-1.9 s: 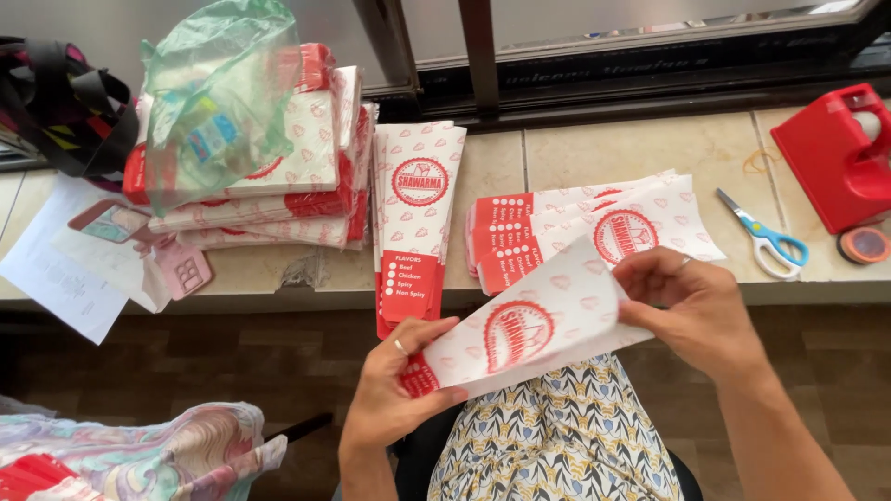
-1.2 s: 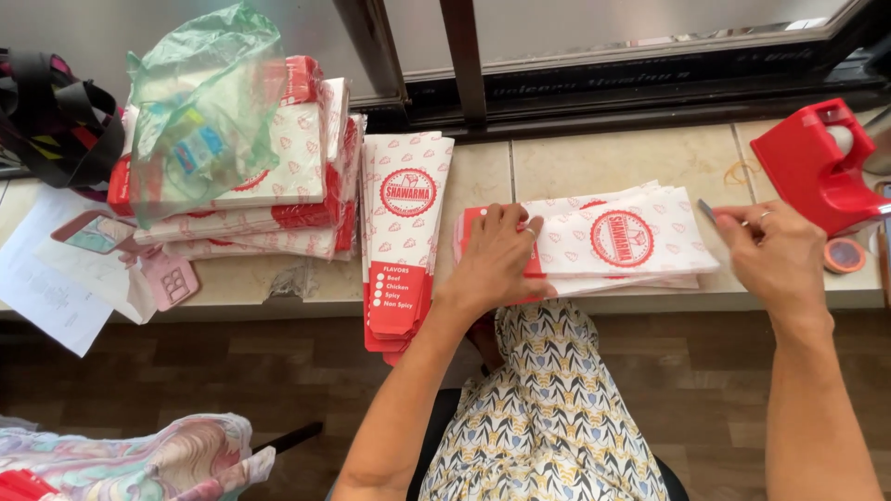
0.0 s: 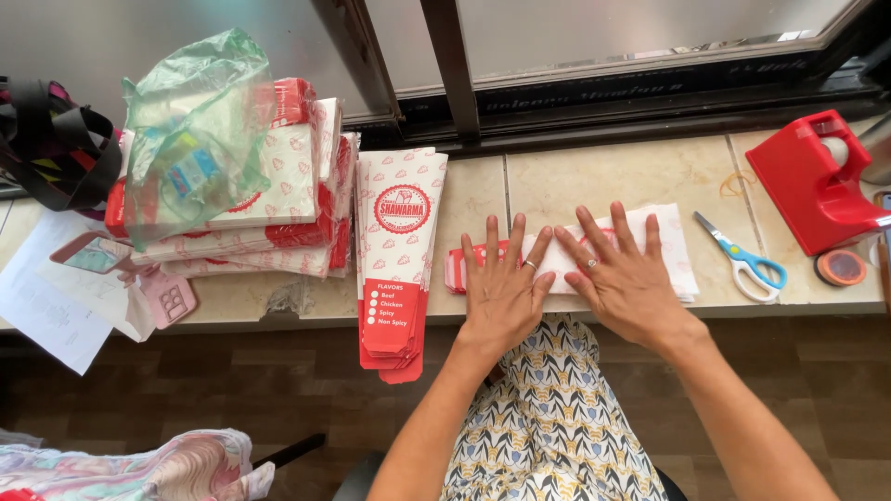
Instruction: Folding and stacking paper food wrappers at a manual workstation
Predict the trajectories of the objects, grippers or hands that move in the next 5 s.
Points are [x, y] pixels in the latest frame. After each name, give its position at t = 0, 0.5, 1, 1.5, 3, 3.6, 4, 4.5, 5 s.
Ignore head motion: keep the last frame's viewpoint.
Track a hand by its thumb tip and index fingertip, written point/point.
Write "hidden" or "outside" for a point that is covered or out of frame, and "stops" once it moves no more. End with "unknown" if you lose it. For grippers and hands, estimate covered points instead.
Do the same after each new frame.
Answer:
bunch of shawarma wrappers: hidden hidden [397, 245] [460, 225] [489, 353] [499, 352] [529, 355] [344, 356] [521, 358]
red and white shawarma wrapper: hidden hidden hidden hidden [643, 301] [564, 257] [564, 257] hidden hidden
left hand: [553, 272]/[550, 230] [548, 273]/[534, 222] [422, 276]/[387, 265] [402, 282]/[405, 289] [439, 409]/[423, 342] [443, 416]/[431, 347] [471, 420]/[456, 341] [316, 438]/[279, 378] [462, 425]/[447, 345]
right hand: [564, 277]/[555, 233] [618, 270]/[627, 215] [648, 261]/[652, 198] [672, 247]/[671, 200] [714, 252]/[714, 236] [619, 303]/[620, 270] [640, 310]/[641, 289] [720, 232]/[704, 228] [618, 308]/[616, 288]

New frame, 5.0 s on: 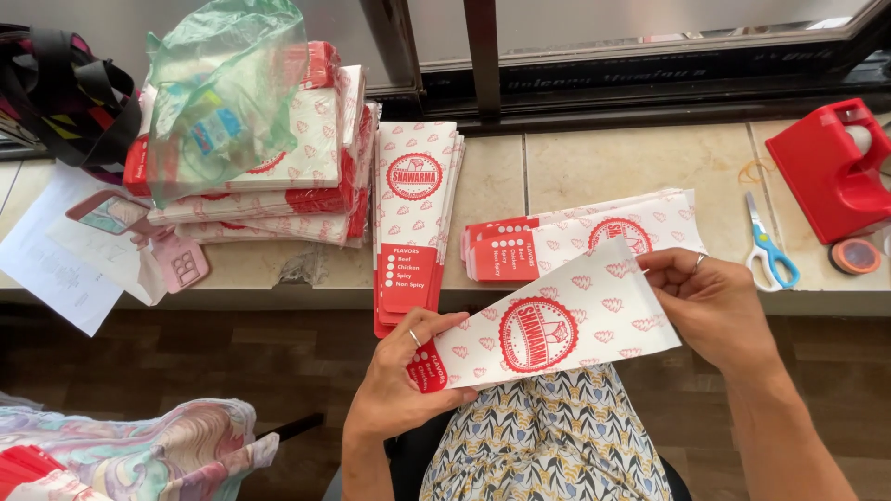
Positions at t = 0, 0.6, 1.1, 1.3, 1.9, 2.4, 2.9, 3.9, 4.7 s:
bunch of shawarma wrappers: [536, 331] [343, 338] [521, 336] [527, 337] [354, 331] [531, 331] [467, 313] [538, 313] [531, 247]
red and white shawarma wrapper: hidden [615, 237] [591, 232] [591, 232] hidden hidden hidden hidden hidden
red and white shawarma wrapper: hidden hidden hidden hidden [606, 230] [586, 234] hidden hidden hidden
red and white shawarma wrapper: hidden hidden hidden hidden hidden hidden [628, 249] [592, 215] hidden
left hand: [476, 394]/[464, 315] [310, 415]/[277, 359] [465, 398]/[449, 325] [470, 399]/[453, 322] [321, 410]/[286, 350] [473, 391]/[458, 317] [414, 374]/[396, 311] [477, 373]/[462, 304] [441, 311]/[440, 235]
right hand: [634, 286]/[633, 266] [701, 222]/[706, 215] [606, 306]/[604, 284] [632, 300]/[681, 311] [705, 217]/[703, 216] [629, 288]/[631, 277] [699, 219]/[713, 212] [634, 269]/[632, 251] [741, 192]/[738, 187]

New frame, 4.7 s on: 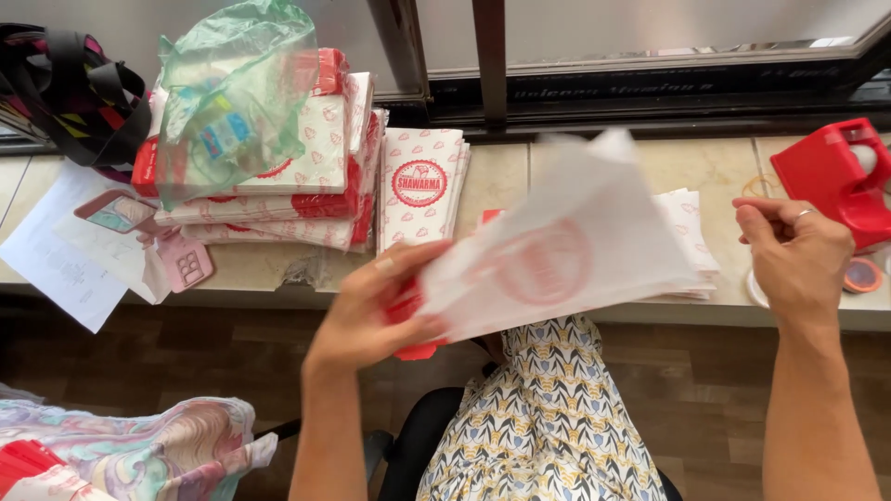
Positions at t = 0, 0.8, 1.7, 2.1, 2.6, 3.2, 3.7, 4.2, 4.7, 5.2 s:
bunch of shawarma wrappers: [536, 262] [595, 247] [584, 242] [584, 242] [584, 242] [584, 242] [584, 242] [584, 242] hidden hidden
bunch of shawarma wrappers: hidden hidden hidden hidden [419, 227] [569, 284] [580, 317] [560, 329] [358, 318] [545, 327]
left hand: [445, 323]/[445, 246] [547, 281]/[577, 185] [575, 259]/[571, 217] [565, 260]/[562, 214] [460, 265]/[422, 216] [470, 292]/[478, 266] [516, 366]/[522, 293] [509, 388]/[499, 301] [333, 391]/[299, 324] [496, 392]/[482, 305]
right hand: [746, 210]/[743, 205] [640, 322]/[596, 206] [591, 262]/[582, 224] [601, 267]/[595, 215] [619, 258]/[630, 195] [660, 245]/[678, 225] [695, 268]/[670, 265] [670, 285]/[671, 262] [727, 221]/[721, 215] [644, 290]/[643, 271]

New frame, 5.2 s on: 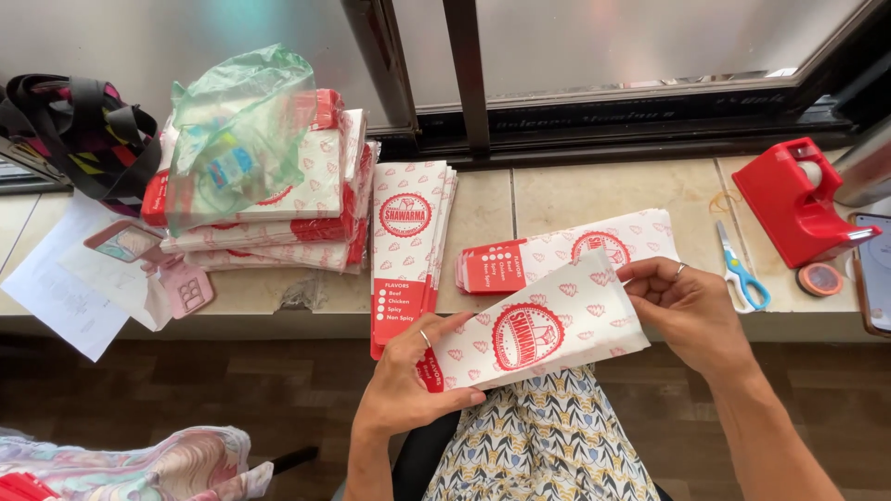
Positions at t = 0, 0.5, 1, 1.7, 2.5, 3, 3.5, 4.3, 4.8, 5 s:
bunch of shawarma wrappers: [529, 334] [392, 334] [501, 338] [365, 338] [524, 347] [354, 342] [516, 345] [355, 342] [529, 347] [563, 305]
red and white shawarma wrapper: hidden [605, 254] [574, 251] hidden hidden hidden hidden hidden hidden hidden
red and white shawarma wrapper: hidden hidden hidden [592, 248] [570, 258] hidden hidden hidden hidden hidden
red and white shawarma wrapper: hidden hidden hidden hidden hidden [595, 235] [579, 244] hidden hidden hidden
left hand: [485, 397]/[469, 314] [370, 394]/[342, 330] [463, 394]/[447, 320] [345, 400]/[314, 341] [482, 406]/[465, 326] [333, 411]/[300, 350] [476, 402]/[459, 328] [329, 420]/[291, 356] [482, 407]/[468, 328] [504, 354]/[496, 277]
right hand: [620, 297]/[619, 279] [719, 259]/[695, 235] [595, 319]/[592, 281] [677, 240]/[678, 227] [616, 307]/[610, 305] [687, 239]/[690, 229] [597, 310]/[597, 300] [694, 232]/[687, 230] [609, 304]/[599, 297] [648, 262]/[644, 254]

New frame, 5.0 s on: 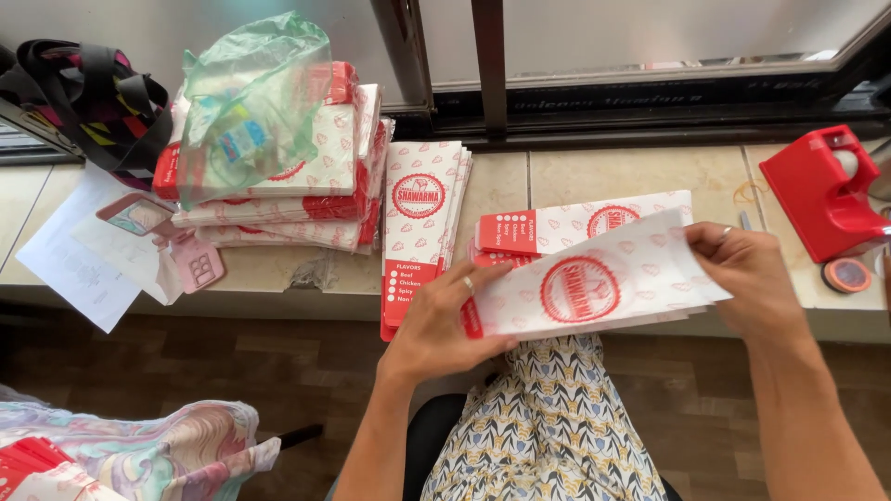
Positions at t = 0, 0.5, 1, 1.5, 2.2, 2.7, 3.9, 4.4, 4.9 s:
bunch of shawarma wrappers: [578, 292] [380, 223] [619, 226] [591, 235] stops
bunch of shawarma wrappers: hidden hidden hidden hidden hidden hidden [411, 230] [452, 200] [594, 303]
left hand: [516, 340]/[510, 262] [337, 302]/[303, 233] [562, 263]/[562, 199] [550, 298]/[564, 190] [579, 263]/[563, 204] [561, 256]/[560, 218] [432, 265]/[393, 236] [391, 274]/[392, 249] [564, 380]/[524, 286]
right hand: [667, 252]/[663, 243] [700, 224]/[708, 218] [708, 244]/[732, 248] [636, 308]/[605, 193] [601, 244]/[586, 201] [584, 259]/[582, 220] [620, 326]/[625, 298] [653, 325]/[661, 323] [662, 309]/[674, 290]

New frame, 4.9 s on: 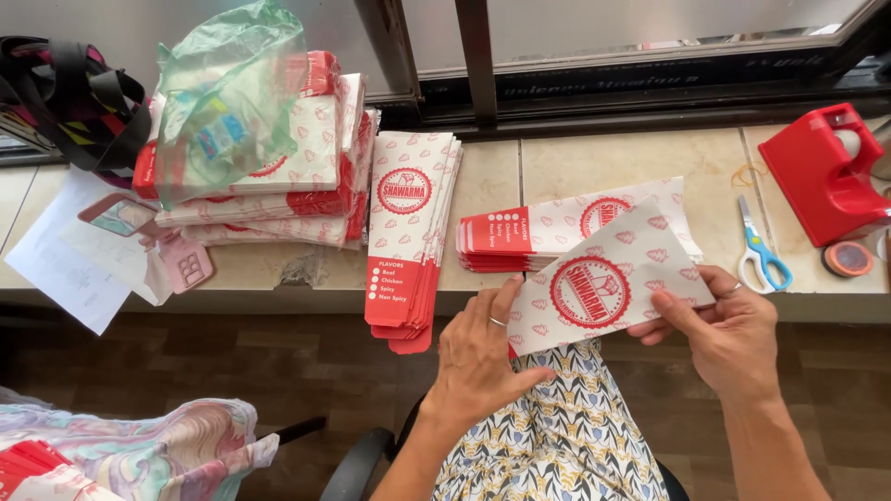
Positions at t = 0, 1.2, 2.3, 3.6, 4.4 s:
stack of red and white shawarma wrappers: [574, 230] [574, 230] [574, 230] [578, 158] [581, 151]
bunch of shawarma wrappers: [588, 295] [480, 309] [542, 336] [407, 299] [439, 301]
left hand: [558, 374]/[515, 280] [441, 371]/[412, 304] [489, 393]/[475, 317] [367, 371]/[347, 312] [396, 374]/[378, 310]
right hand: [657, 299]/[669, 279] [729, 215]/[735, 200] [631, 293]/[622, 266] [615, 203]/[581, 120] [613, 205]/[613, 119]

